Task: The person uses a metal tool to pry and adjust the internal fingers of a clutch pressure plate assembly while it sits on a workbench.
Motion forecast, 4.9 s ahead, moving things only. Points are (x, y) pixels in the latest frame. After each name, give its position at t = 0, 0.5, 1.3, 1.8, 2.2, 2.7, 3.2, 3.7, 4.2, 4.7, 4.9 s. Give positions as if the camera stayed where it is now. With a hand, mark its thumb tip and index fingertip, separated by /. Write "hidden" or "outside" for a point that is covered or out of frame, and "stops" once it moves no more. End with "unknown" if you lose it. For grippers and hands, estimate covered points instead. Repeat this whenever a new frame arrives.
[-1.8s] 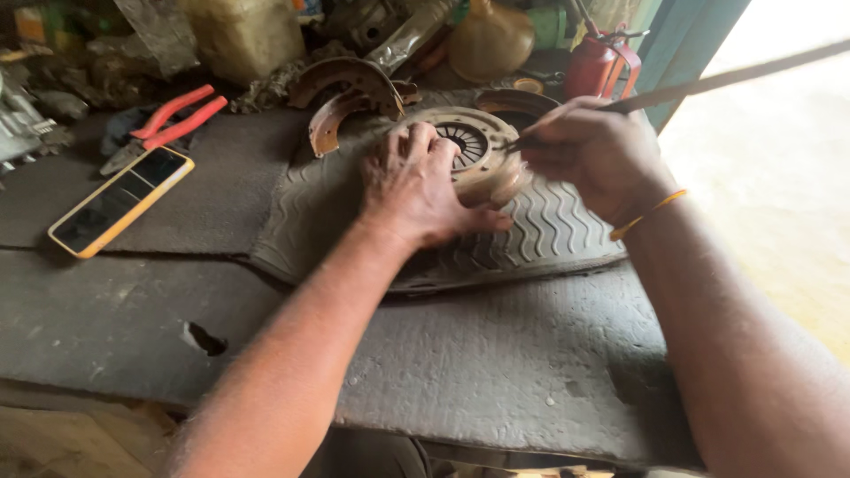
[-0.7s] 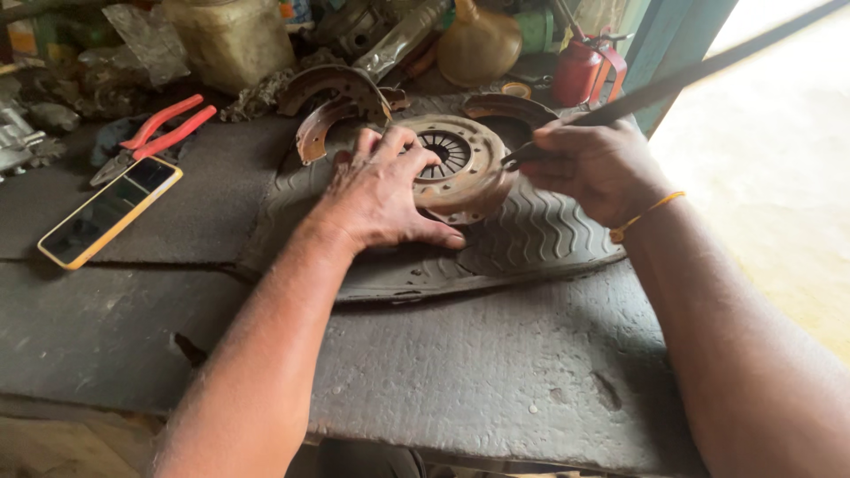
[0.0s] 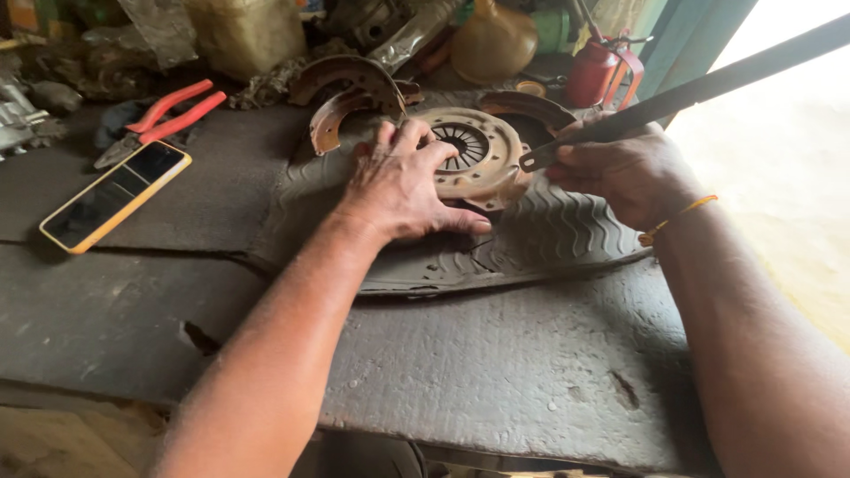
long flat metal blade: (691, 94) (670, 100) (676, 94) (677, 97) (672, 99) (624, 100) (632, 97) (637, 100) (647, 88) (654, 95) (669, 95)
left hand: (487, 238)/(453, 153) (449, 143)/(423, 120) (436, 126)/(424, 130) stops
right hand: (571, 149)/(567, 134) (545, 177)/(541, 163) (543, 170)/(541, 153) (546, 166)/(544, 154) (545, 170)/(543, 150) (524, 187)/(517, 172) (542, 178)/(540, 161) (541, 178)/(547, 168) (548, 167)/(546, 146) (540, 182)/(535, 161) (550, 158)/(555, 141)

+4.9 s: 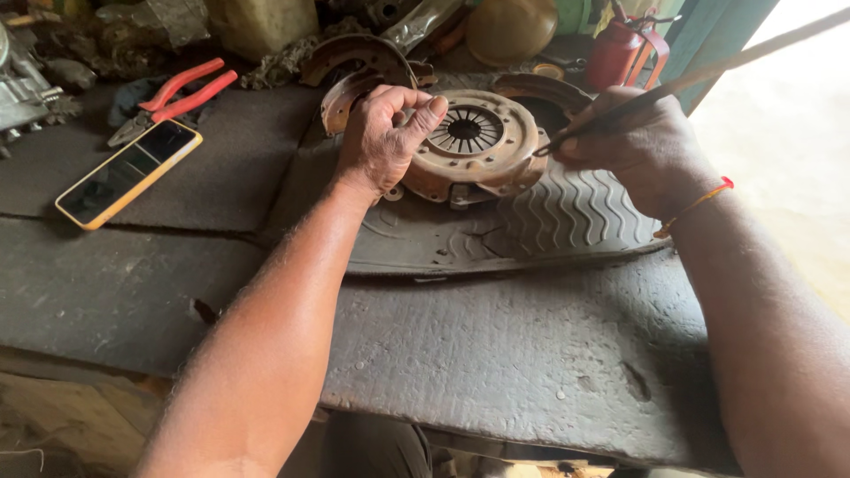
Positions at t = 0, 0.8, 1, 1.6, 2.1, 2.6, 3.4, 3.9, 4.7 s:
long flat metal blade: (696, 77) (677, 62) (648, 60) (688, 55) (619, 66) (648, 63) (680, 46) (640, 54) (595, 62)
left hand: (446, 109)/(432, 112) (457, 129)/(427, 109) (468, 144)/(437, 108) (494, 229)/(465, 146) (459, 110)/(413, 104) (447, 137)/(419, 109) (421, 130)/(420, 107) (427, 129)/(428, 116) (430, 129)/(421, 113)
right hand: (565, 143)/(571, 125) (569, 129)/(571, 123) (558, 130)/(556, 116) (575, 124)/(577, 115) (554, 143)/(549, 137) (566, 119)/(565, 114) (571, 122)/(576, 111) (538, 126)/(537, 118) (503, 149)/(508, 137)

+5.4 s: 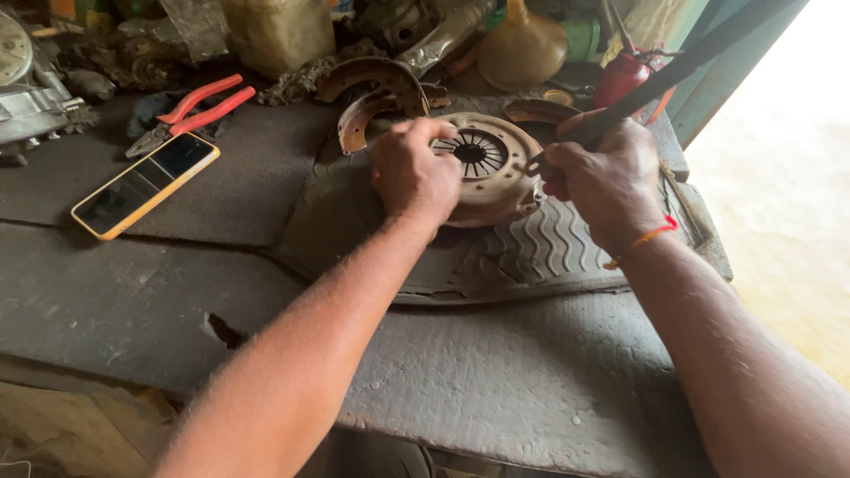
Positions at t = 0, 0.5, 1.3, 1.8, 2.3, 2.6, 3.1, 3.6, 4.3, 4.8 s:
long flat metal blade: (664, 80) (683, 79) (666, 81) (609, 91) (629, 83) (591, 91) (596, 84) (673, 85) (653, 92) (611, 103)
left hand: (446, 152)/(448, 138) (491, 239)/(466, 156) (439, 120)/(408, 118) (436, 126)/(414, 118) (433, 128)/(416, 118) (432, 129)/(414, 117) (430, 129)/(413, 117) (429, 130)/(412, 120) stops
right hand: (551, 144)/(557, 134) (570, 140)/(577, 127) (559, 142)/(561, 134) (529, 171)/(527, 155) (537, 154)/(539, 157) (510, 172)/(512, 163) (506, 160)/(513, 144) (564, 149)/(561, 137) (545, 162)/(544, 146) (498, 176)/(495, 167)

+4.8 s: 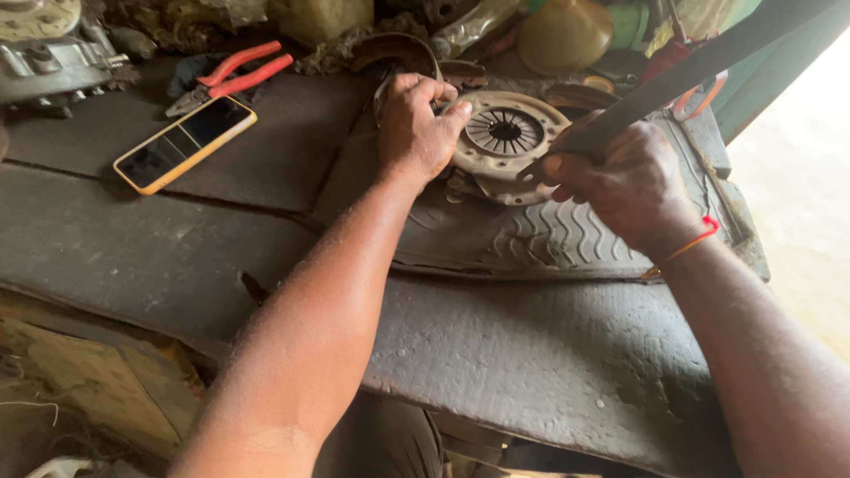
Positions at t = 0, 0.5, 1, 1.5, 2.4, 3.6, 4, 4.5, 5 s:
long flat metal blade: (671, 85) (690, 108) (618, 144) (684, 93) (669, 93) (652, 93) (651, 81) (704, 106) (581, 105)
right hand: (542, 157)/(540, 148) (530, 186)/(530, 169) (523, 194)/(519, 182) (530, 192)/(533, 178) (560, 183)/(566, 168) (532, 193)/(537, 177) (556, 168)/(591, 168) (595, 152)/(600, 153) (566, 177)/(608, 182)

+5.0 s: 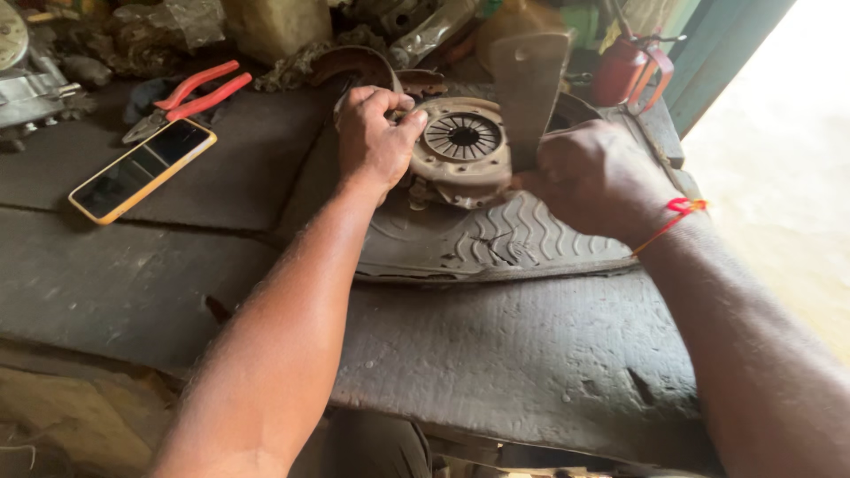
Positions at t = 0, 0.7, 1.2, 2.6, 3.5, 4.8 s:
long flat metal blade: (527, 113) (543, 84) (693, 91) (601, 75) (680, 60) (616, 55)
right hand: (520, 183)/(561, 186) (538, 180)/(558, 177) (553, 151)/(552, 139) (545, 160)/(585, 166) (554, 123)/(553, 118) (523, 132)/(522, 119)

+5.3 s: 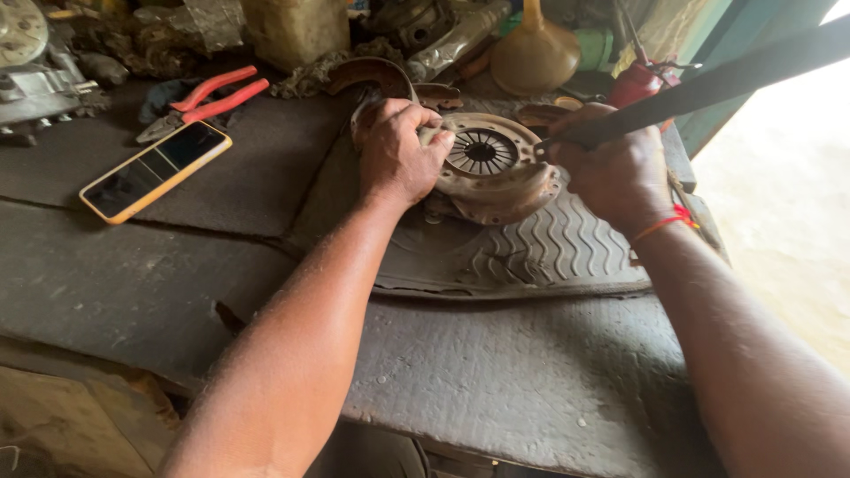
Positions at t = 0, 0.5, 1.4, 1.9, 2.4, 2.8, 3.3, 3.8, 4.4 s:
long flat metal blade: (691, 96) (690, 107) (672, 133) (666, 124) (705, 112) (718, 109) (743, 104) (711, 107) (700, 99)
left hand: (449, 136)/(433, 125) (447, 134)/(432, 123) (447, 135)/(432, 125) (450, 139)/(435, 129) (450, 137)/(434, 127) (475, 150)/(459, 135) (501, 245)/(481, 156) (528, 218)/(489, 151) (466, 145)/(445, 131)
right hand: (548, 146)/(549, 131) (539, 152)/(541, 138) (512, 171)/(504, 158) (524, 176)/(522, 160) (566, 157)/(563, 139) (571, 139)/(581, 131) (579, 137)/(582, 142) (545, 152)/(555, 138) (552, 143)/(553, 133)

